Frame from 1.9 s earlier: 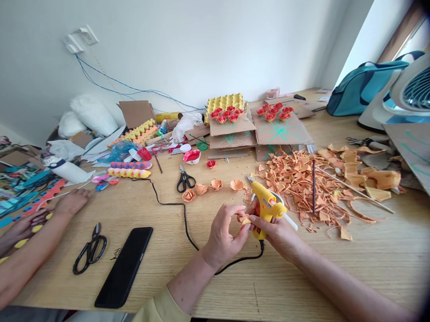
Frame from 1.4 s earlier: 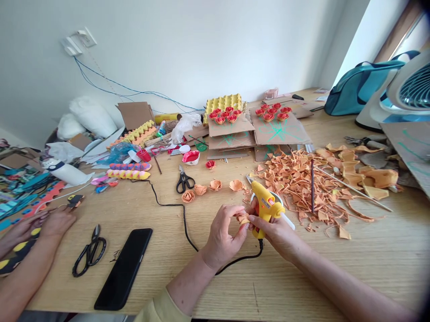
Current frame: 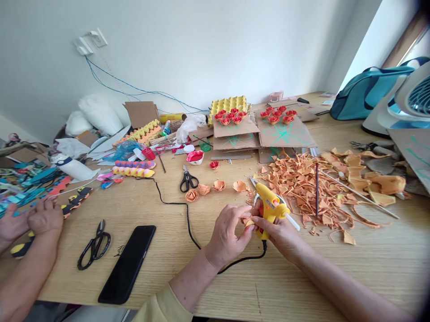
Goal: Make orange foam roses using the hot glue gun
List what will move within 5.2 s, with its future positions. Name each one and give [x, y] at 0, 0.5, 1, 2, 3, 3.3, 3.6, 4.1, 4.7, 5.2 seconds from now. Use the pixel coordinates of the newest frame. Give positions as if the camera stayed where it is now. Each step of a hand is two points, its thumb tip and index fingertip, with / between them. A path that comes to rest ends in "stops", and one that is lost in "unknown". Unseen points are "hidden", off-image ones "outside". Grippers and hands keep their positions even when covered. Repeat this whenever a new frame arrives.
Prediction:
small orange foam rose: [248, 221] [247, 220] [246, 220] [248, 219] [248, 219] [246, 218] [247, 219] [247, 218] [247, 213] [243, 209]
left hand: [249, 223]/[252, 210] [247, 223]/[249, 209] [249, 222]/[250, 209] [250, 221]/[252, 211] [250, 221]/[251, 206] [249, 221]/[250, 206] [249, 221]/[251, 207] [248, 221]/[248, 206] [244, 220]/[245, 203] [245, 216]/[239, 200]

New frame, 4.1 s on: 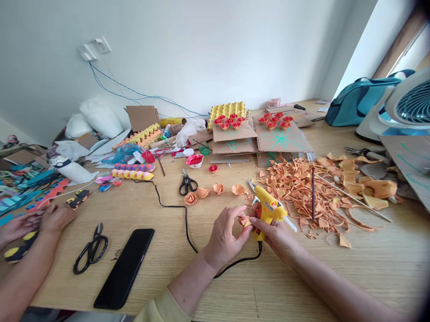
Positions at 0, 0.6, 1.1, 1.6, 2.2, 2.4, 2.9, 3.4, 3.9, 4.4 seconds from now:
small orange foam rose: [245, 221] [245, 216] [242, 212] [239, 212] [243, 219] [243, 219] [243, 222] [244, 222] [246, 218] [249, 218]
left hand: [247, 224]/[247, 209] [242, 223]/[244, 206] [243, 219]/[238, 203] [242, 218]/[240, 205] [246, 226]/[246, 213] [246, 227]/[245, 211] [246, 229]/[247, 213] [245, 229]/[246, 210] [250, 228]/[244, 204] [243, 222]/[243, 206]

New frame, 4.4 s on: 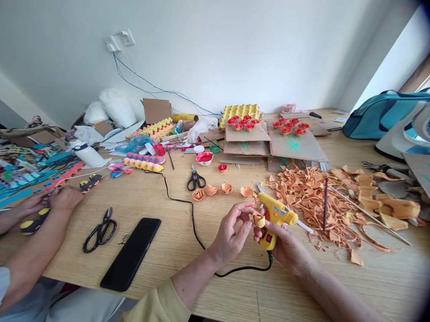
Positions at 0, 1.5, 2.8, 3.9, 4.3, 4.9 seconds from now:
yellow hot glue gun: [276, 213] [282, 214] [280, 212] [281, 231] [279, 232] [281, 234]
small orange foam rose: [259, 220] [252, 223] [258, 218] [235, 201] [239, 205] [240, 205]
left hand: [253, 223]/[253, 208] [254, 228]/[257, 214] [254, 232]/[258, 211] [236, 207]/[240, 199] [239, 211]/[243, 202] [241, 212]/[245, 203]
right hand: [265, 220]/[261, 213] [259, 223]/[262, 218] [266, 217]/[263, 214] [269, 236]/[267, 251] [267, 236]/[267, 251] [267, 240]/[270, 255]

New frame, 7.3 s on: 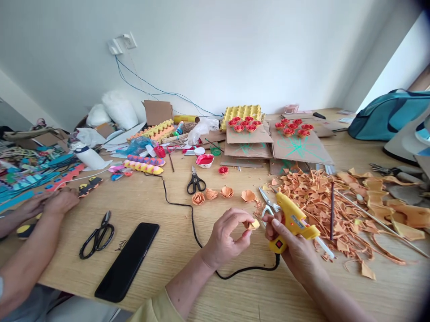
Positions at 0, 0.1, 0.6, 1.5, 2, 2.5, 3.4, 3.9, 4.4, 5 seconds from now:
yellow hot glue gun: [292, 217] [287, 218] [296, 218] [285, 222] stops
right hand: [273, 219]/[278, 224] [267, 223]/[274, 226] [276, 217]/[283, 221] [257, 231]/[268, 227] [258, 232]/[267, 226] stops

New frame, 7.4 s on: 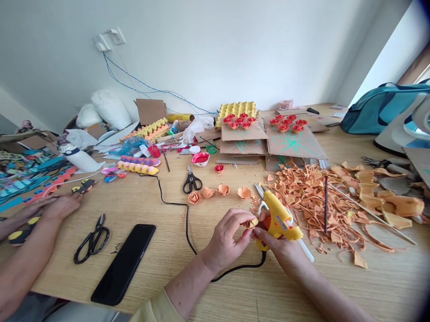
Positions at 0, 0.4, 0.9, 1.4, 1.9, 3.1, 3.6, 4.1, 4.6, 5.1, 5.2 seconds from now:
small orange foam rose: [252, 223] [252, 223] [252, 223] [253, 223] [252, 225] [249, 225] [248, 226] [249, 224] [249, 225] [246, 221] [242, 216]
left hand: [247, 227]/[256, 221] [248, 227]/[257, 220] [248, 228]/[257, 221] [248, 228]/[257, 222] [248, 228]/[257, 224] [245, 230]/[255, 225] [246, 230]/[257, 227] [246, 230]/[256, 225] [246, 229]/[257, 226] [241, 226]/[251, 221] [238, 222]/[247, 214]

